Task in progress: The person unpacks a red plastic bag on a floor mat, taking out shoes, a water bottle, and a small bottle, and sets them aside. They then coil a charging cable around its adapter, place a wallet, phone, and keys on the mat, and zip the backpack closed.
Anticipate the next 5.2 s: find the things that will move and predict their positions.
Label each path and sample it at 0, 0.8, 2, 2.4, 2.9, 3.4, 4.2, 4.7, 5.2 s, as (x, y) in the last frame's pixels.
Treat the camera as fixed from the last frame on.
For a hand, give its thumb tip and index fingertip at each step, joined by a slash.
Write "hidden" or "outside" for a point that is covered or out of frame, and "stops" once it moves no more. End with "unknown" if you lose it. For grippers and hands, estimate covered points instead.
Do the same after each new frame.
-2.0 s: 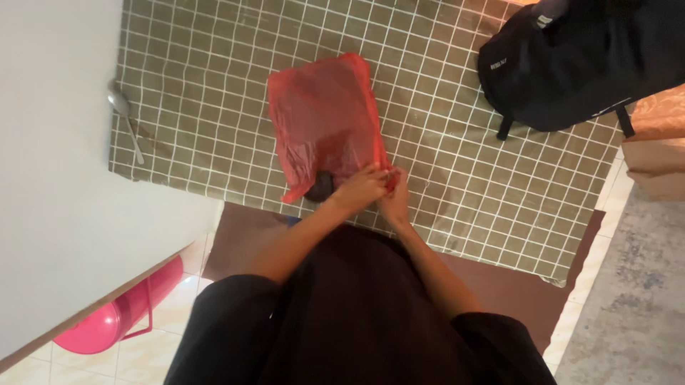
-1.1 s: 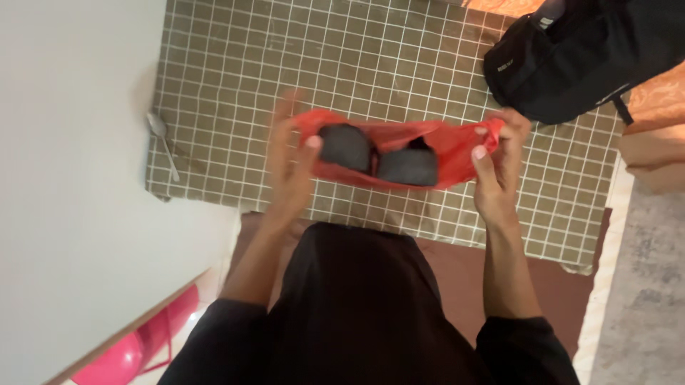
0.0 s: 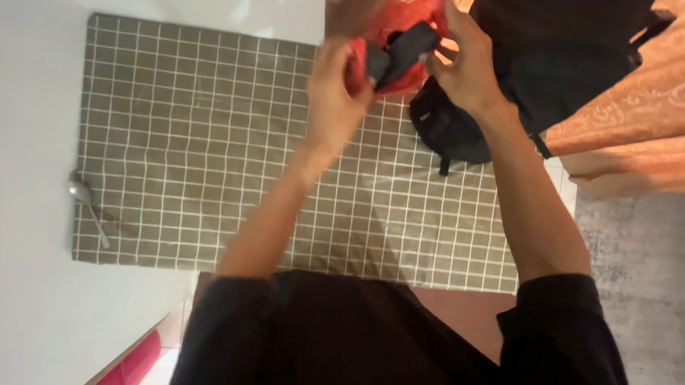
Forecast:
red plastic bag with shoes: (396, 51) (387, 87) (369, 47) (375, 49) stops
left hand: (369, 81)/(357, 48) (419, 88)/(434, 53) (417, 22)/(416, 11) (384, 71)/(381, 51) (359, 150)/(349, 114) (362, 233)/(355, 199) (464, 309)/(471, 275) (485, 321)/(490, 288) (424, 312)/(413, 283)
right hand: (423, 60)/(436, 5) (401, 35)/(382, 33) outside (454, 59)/(470, 15) (519, 157)/(545, 122) (515, 261)/(545, 234) (585, 342)/(616, 323) (597, 347)/(629, 329) (563, 337)/(586, 307)

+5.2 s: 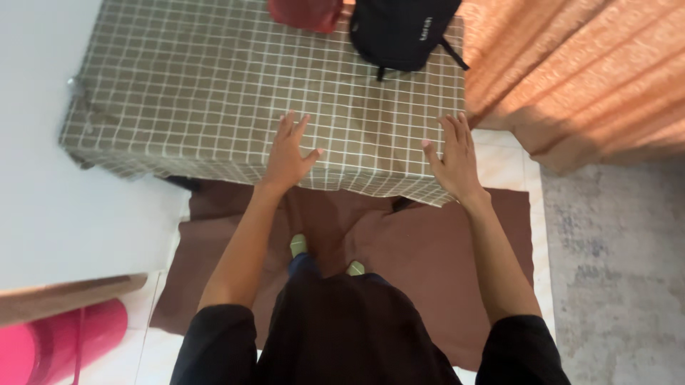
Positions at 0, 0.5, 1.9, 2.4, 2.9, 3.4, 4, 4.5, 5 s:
black water bottle: outside outside outside outside outside outside outside outside (309, 25)
left hand: (321, 151)/(306, 115) (271, 152)/(249, 120) (287, 98)/(280, 71) (359, 61)/(352, 42) (441, 36)/(433, 3) (440, 31)/(433, 4) (444, 20)/outside (438, 49)/outside (340, 84)/(304, 54)
right hand: (425, 143)/(440, 118) (378, 118)/(390, 91) (389, 86)/(416, 61) (435, 45)/(464, 18) (433, 26)/(458, 5) (423, 27)/(439, 2) outside (421, 38)/(433, 4) (318, 93)/(314, 41)

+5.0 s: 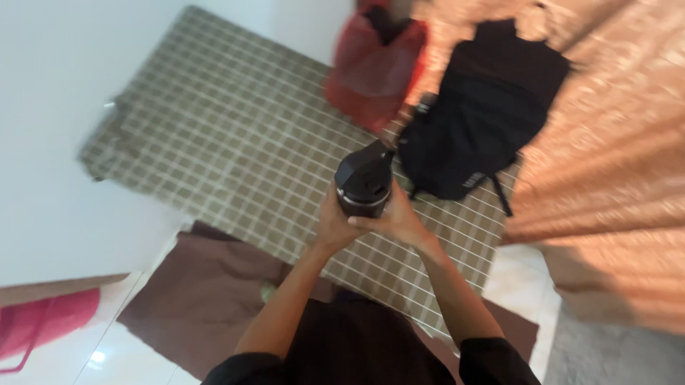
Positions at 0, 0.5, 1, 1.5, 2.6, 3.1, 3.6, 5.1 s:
black water bottle: (364, 189) (194, 198) (144, 147) (148, 96) outside outside outside hidden
left hand: (378, 219)/(353, 174) (252, 222)/(221, 180) (205, 177)/(177, 150) (196, 135)/(182, 118) (176, 34)/outside (177, 41)/(169, 12) (206, 105)/(208, 70) (413, 252)/(429, 221)
right hand: (352, 223)/(369, 166) (228, 229)/(240, 177) (180, 186)/(197, 144) (172, 143)/(191, 115) (146, 22)/(177, 2) (158, 31)/(192, 9) (239, 70)/(275, 58) (483, 312)/(503, 307)

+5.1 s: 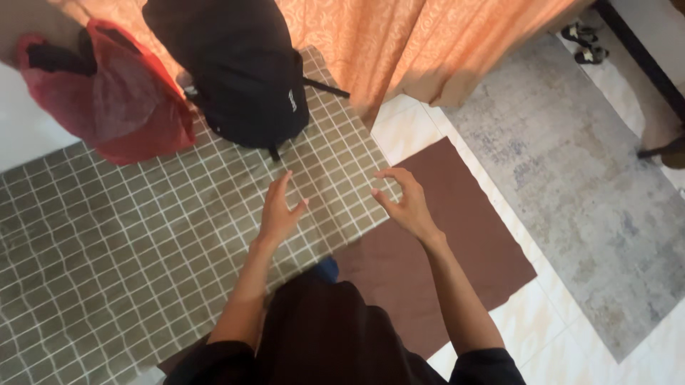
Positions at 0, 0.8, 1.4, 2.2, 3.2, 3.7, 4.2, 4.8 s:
small gray-capped bottle: (187, 86) (187, 86) (187, 86) (187, 86) (187, 86) (187, 86) (198, 95) (164, 78)
left hand: (306, 201)/(289, 170) (322, 142)/(294, 124) (331, 141)/(299, 133) (329, 145)/(299, 146) (260, 139)/(227, 132) (221, 134)/(186, 121) (215, 108)/(186, 86) (172, 80)/(128, 62)
right hand: (374, 189)/(380, 172) (325, 80)/(320, 71) (291, 87)/(281, 94) (276, 128)/(261, 125) (283, 107)/(271, 99) (238, 116)/(226, 104) (235, 122)/(225, 111) (233, 120)/(224, 107)

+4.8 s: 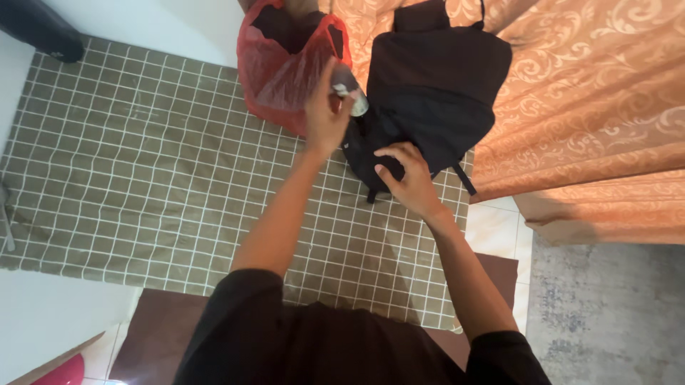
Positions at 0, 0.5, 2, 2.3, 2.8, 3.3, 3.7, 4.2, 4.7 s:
small gray-capped bottle: (350, 92) (371, 214) (122, 337) (69, 315) (65, 236) (69, 139) (65, 84) (75, 84) (83, 62)
left hand: (354, 96)/(332, 59) (340, 180)/(341, 176) (143, 323)/(121, 292) (91, 303)/(79, 273) (109, 248)/(106, 232) (98, 161)/(113, 149) (107, 143)/(108, 133) (97, 143)/(95, 133) (89, 147)/(86, 136)
right hand: (377, 167)/(379, 151) (364, 214)/(370, 193) (173, 333)/(169, 306) (122, 324)/(129, 263) (99, 249)/(111, 196) (93, 163)/(102, 129) (94, 106)/(97, 79) (107, 104)/(101, 81) (106, 126)/(111, 87)

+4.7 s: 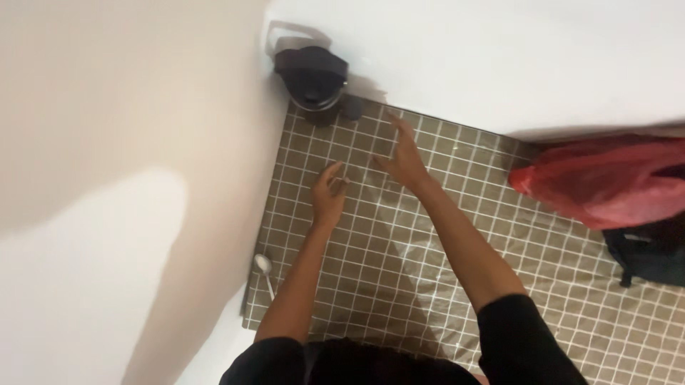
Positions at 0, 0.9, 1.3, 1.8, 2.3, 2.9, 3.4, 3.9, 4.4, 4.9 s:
left hand: (348, 178)/(340, 162) (586, 308)/(589, 284) (625, 338)/(641, 319) (657, 276)/(665, 257) outside outside (672, 221)/(682, 207) outside outside outside
right hand: (372, 158)/(391, 116) outside outside outside outside outside outside outside outside outside

